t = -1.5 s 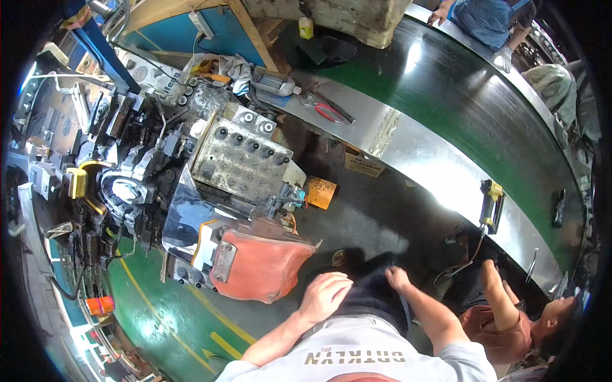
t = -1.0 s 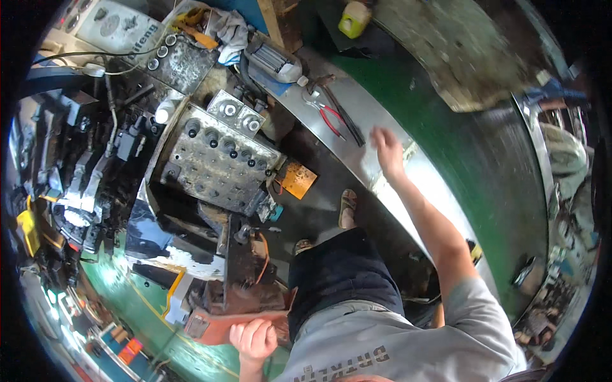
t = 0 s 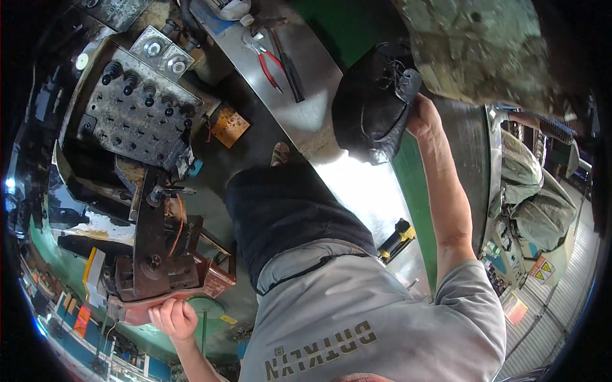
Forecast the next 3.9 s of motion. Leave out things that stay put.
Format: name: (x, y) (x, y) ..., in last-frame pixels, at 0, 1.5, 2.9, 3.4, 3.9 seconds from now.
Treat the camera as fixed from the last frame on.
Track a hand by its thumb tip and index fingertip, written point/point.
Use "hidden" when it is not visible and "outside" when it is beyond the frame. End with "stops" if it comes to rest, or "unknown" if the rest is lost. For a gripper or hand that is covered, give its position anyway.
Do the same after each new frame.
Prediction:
black leather lace-up shoe upper: (375, 103) (372, 64) stops
left hand: (181, 301)/(178, 301) (189, 297)/(184, 298) (105, 300)/(91, 288) (110, 270)/(94, 259) (109, 270)/(94, 260)
right hand: (412, 86)/(398, 81) (317, 145)/(314, 131) (241, 193)/(240, 198) (196, 152)/(193, 159) (194, 149)/(190, 156)

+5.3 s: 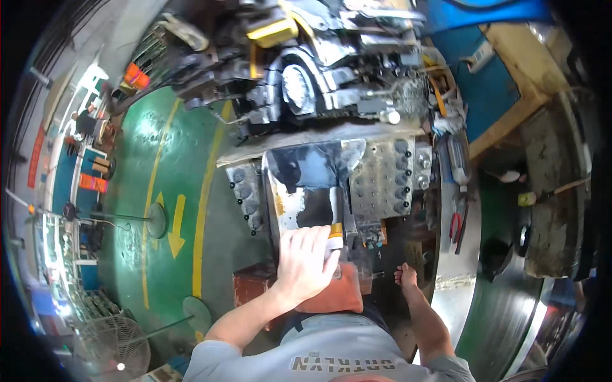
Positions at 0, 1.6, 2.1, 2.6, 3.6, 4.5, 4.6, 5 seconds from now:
black leather lace-up shoe upper: (494, 258) (494, 258) (494, 258) (496, 264) (498, 275) (473, 306) (473, 300) (470, 315)
left hand: (333, 252)/(327, 230) (267, 47)/(311, 27) (267, 236)/(289, 229) (301, 315)/(319, 300) (473, 320)/(466, 325) (469, 318)/(468, 314) (466, 315)/(467, 311) (486, 301)/(491, 290)
right hand: (405, 261)/(398, 267) outside outside (337, 70)/(338, 85) (482, 295)/(488, 294) (477, 277)/(473, 284) (478, 273)/(470, 280) (485, 301)/(485, 309)

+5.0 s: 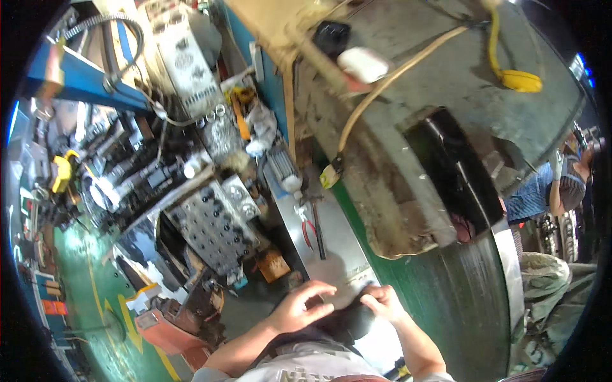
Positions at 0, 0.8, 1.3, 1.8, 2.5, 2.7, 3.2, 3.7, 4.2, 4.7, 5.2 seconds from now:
black leather lace-up shoe upper: (348, 320) (385, 299) (377, 310) (373, 312) (373, 310) (372, 310) (372, 310) (378, 305) (368, 312) (328, 329) (292, 316)
left hand: (329, 309)/(332, 294) outside outside outside outside outside outside outside (373, 332)/(373, 313) (315, 318)/(320, 313) (268, 310)/(273, 301)
right hand: (358, 300)/(371, 305) (406, 291)/(412, 303) (404, 298)/(405, 310) (401, 299)/(401, 309) (399, 299)/(401, 310) (398, 299)/(401, 310) (397, 298)/(399, 310) (400, 288)/(402, 301) (382, 308)/(393, 313) (364, 252)/(362, 254) (374, 177)/(365, 184)

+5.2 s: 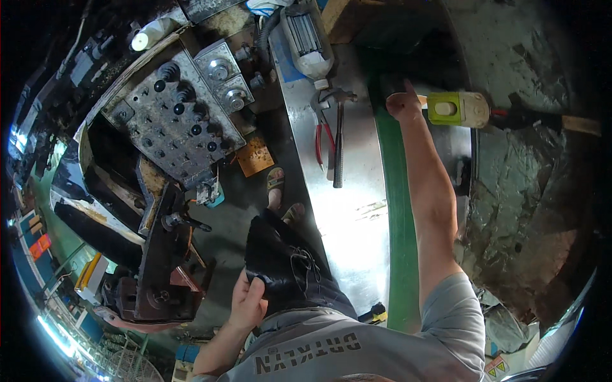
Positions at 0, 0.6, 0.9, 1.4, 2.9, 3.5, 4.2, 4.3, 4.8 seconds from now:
black leather lace-up shoe upper: (282, 263) (294, 284) (287, 275) (383, 263) (318, 314) (64, 274) (26, 171) (25, 173) (30, 163)
green plastic shoe last: (393, 87) (402, 179) (394, 232) (363, 275) (302, 361) (135, 353) (59, 240) (58, 240) (64, 232)
left hand: (260, 282)/(264, 262) (276, 293)/(278, 275) (284, 284)/(281, 269) (359, 283)/(358, 282) (280, 314)/(281, 319) (56, 297)/(63, 293) (19, 200)/(25, 195) (19, 199)/(25, 192) (22, 193)/(29, 180)
right hand: (404, 82)/(390, 87) (397, 192)/(414, 181) (421, 226)/(406, 215) (417, 242)/(409, 236) (384, 250)/(362, 254) (51, 233)/(59, 247) (28, 149)/(29, 159) (25, 149)/(27, 159) (33, 138)/(33, 154)

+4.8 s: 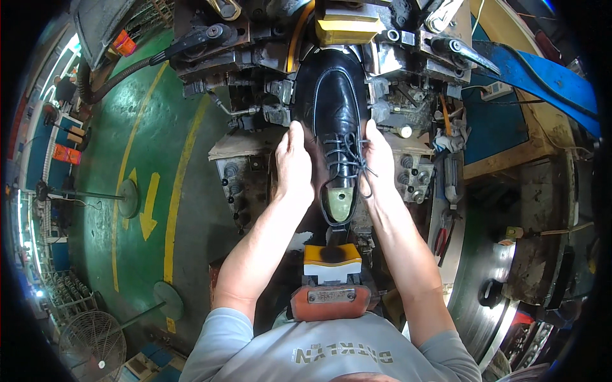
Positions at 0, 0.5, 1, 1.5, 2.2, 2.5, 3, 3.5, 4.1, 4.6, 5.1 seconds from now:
left hand: (294, 123)/(312, 127) (296, 131)/(310, 134) (296, 124)/(322, 126) (279, 136)/(295, 134) (293, 124)/(313, 118) (295, 124)/(312, 119) (293, 126)/(309, 126) (292, 122)/(308, 123) (295, 122)/(308, 121) (297, 132)/(309, 127) (295, 128)/(321, 128)
right hand: (371, 122)/(357, 128) (370, 128)/(355, 131) (365, 113)/(342, 115) (380, 135)/(370, 134) (365, 121)/(349, 121) (366, 120)/(347, 117) (370, 125)/(360, 131) (370, 126)/(356, 127) (372, 125)/(356, 124) (367, 132)/(366, 142) (368, 115)/(342, 117)

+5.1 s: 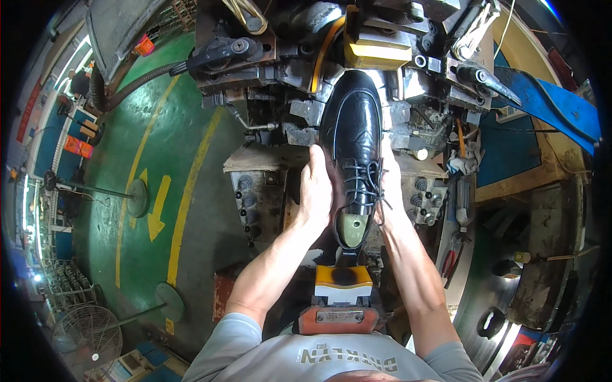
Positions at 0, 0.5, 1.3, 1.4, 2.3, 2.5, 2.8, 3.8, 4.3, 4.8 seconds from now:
black leather lace-up shoe upper: (353, 148) (350, 154) (350, 154) (350, 154) (350, 154) (350, 154) (356, 159) (352, 164) (352, 164) hidden
left hand: (313, 149)/(339, 150) (262, 175)/(268, 167) (236, 201)/(233, 187) (236, 201)/(232, 189) (245, 206)/(245, 196) (302, 175)/(315, 167) (307, 170)/(330, 169) (313, 275)/(322, 278) (319, 304)/(322, 308) (399, 328)/(394, 333)
right hand: (387, 140)/(361, 140) (428, 180)/(432, 177) (427, 198)/(420, 196) (432, 206)/(425, 203) (423, 216)/(417, 210) (389, 188)/(370, 183) (376, 183)/(364, 182) (397, 272)/(396, 269) (383, 295)/(380, 293) (421, 339)/(417, 337)

